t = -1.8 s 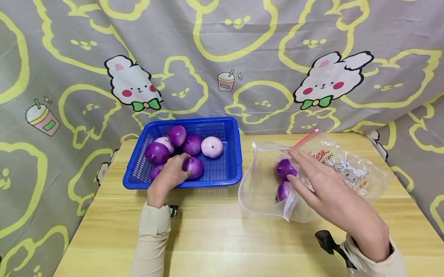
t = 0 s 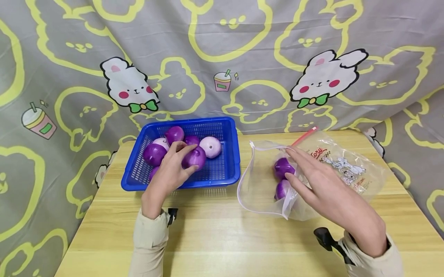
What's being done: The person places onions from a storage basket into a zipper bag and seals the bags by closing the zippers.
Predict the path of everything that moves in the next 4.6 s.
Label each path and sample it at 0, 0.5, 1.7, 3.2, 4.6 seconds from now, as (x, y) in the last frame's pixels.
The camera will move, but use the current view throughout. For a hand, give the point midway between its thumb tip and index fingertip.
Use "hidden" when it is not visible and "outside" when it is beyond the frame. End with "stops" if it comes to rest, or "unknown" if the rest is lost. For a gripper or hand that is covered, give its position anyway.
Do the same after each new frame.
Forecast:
purple onion: (195, 158) (200, 157) (244, 177) (265, 188) (265, 188)
left hand: (197, 157) (203, 157) (249, 183) (258, 192) (195, 179)

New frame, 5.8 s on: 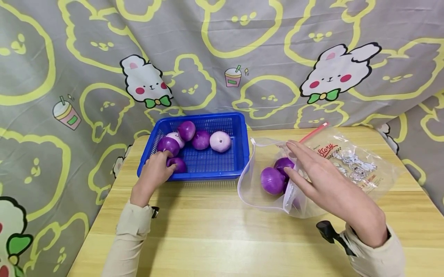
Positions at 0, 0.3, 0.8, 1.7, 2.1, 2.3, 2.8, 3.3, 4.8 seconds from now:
purple onion: (176, 166) (176, 166) (175, 169) (177, 171) (177, 171) (176, 170) (176, 164) (203, 157) (276, 192)
translucent white zipper bag: (277, 178) (279, 179) (281, 182) (283, 186) (284, 185) (285, 185) (286, 185) stops
left hand: (173, 162) (174, 164) (173, 167) (175, 169) (175, 169) (176, 168) (177, 163) (203, 158) (279, 192)

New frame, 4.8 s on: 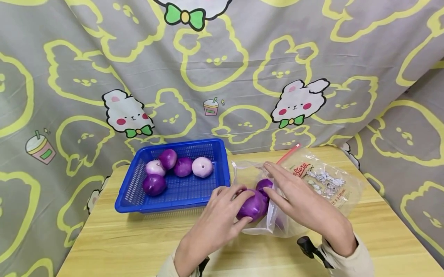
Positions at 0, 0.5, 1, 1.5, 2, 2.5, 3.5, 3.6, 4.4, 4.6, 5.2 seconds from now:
purple onion: (250, 207) (250, 211) (251, 212) (249, 212) (239, 211) (243, 213) stops
translucent white zipper bag: (263, 199) (263, 199) (262, 202) (259, 203) (253, 199) stops
left hand: (255, 208) (252, 208) (248, 203) (245, 204) (236, 205) (208, 200) (156, 179) (155, 179) (157, 184) (157, 184) (159, 181)
right hand: (266, 177) (265, 177) (260, 206) (269, 220) (266, 211) (265, 213) (266, 209) stops

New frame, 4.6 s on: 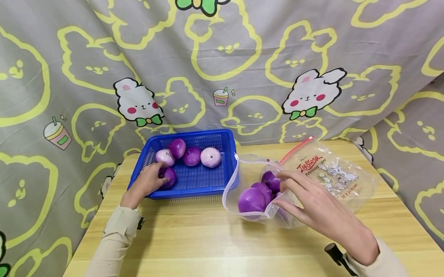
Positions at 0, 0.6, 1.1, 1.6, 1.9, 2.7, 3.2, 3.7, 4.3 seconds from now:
purple onion: (166, 178) (168, 173) (175, 170) (187, 171) (194, 172) (213, 178) (228, 183) (241, 186) (257, 188)
left hand: (166, 173) (169, 170) (176, 169) (188, 170) (195, 173) (213, 183) (228, 189) (241, 191) (258, 192)

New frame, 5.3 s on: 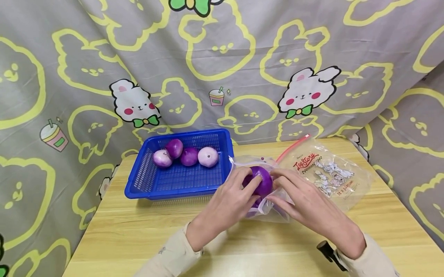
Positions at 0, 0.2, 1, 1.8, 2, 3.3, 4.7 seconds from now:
purple onion: (259, 182) (258, 181) (259, 178) (249, 184) stops
translucent white zipper bag: (263, 191) (262, 191) (262, 189) (262, 185) stops
left hand: (262, 189) (261, 188) (254, 195) (233, 162) (236, 164) (232, 161) (206, 160)
right hand: (270, 195) (269, 194) (269, 191) (280, 185) (284, 184) (297, 185) (298, 181)

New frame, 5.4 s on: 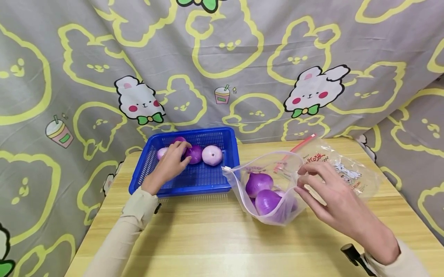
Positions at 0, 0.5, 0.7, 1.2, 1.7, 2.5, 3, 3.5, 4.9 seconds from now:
pale lilac onion: (212, 155) (212, 155) (212, 154) (214, 158) (211, 162) (211, 159) (206, 155) (205, 152) (274, 198)
translucent white zipper bag: (268, 187) (263, 189) (261, 189) (262, 190) (263, 192) (263, 191) (263, 192) (263, 192) (274, 196)
left hand: (191, 153) (208, 155) (211, 157) (213, 158) (212, 160) (212, 156) (206, 151) (206, 149) (269, 191)
right hand: (300, 190) (296, 194) (294, 196) stops

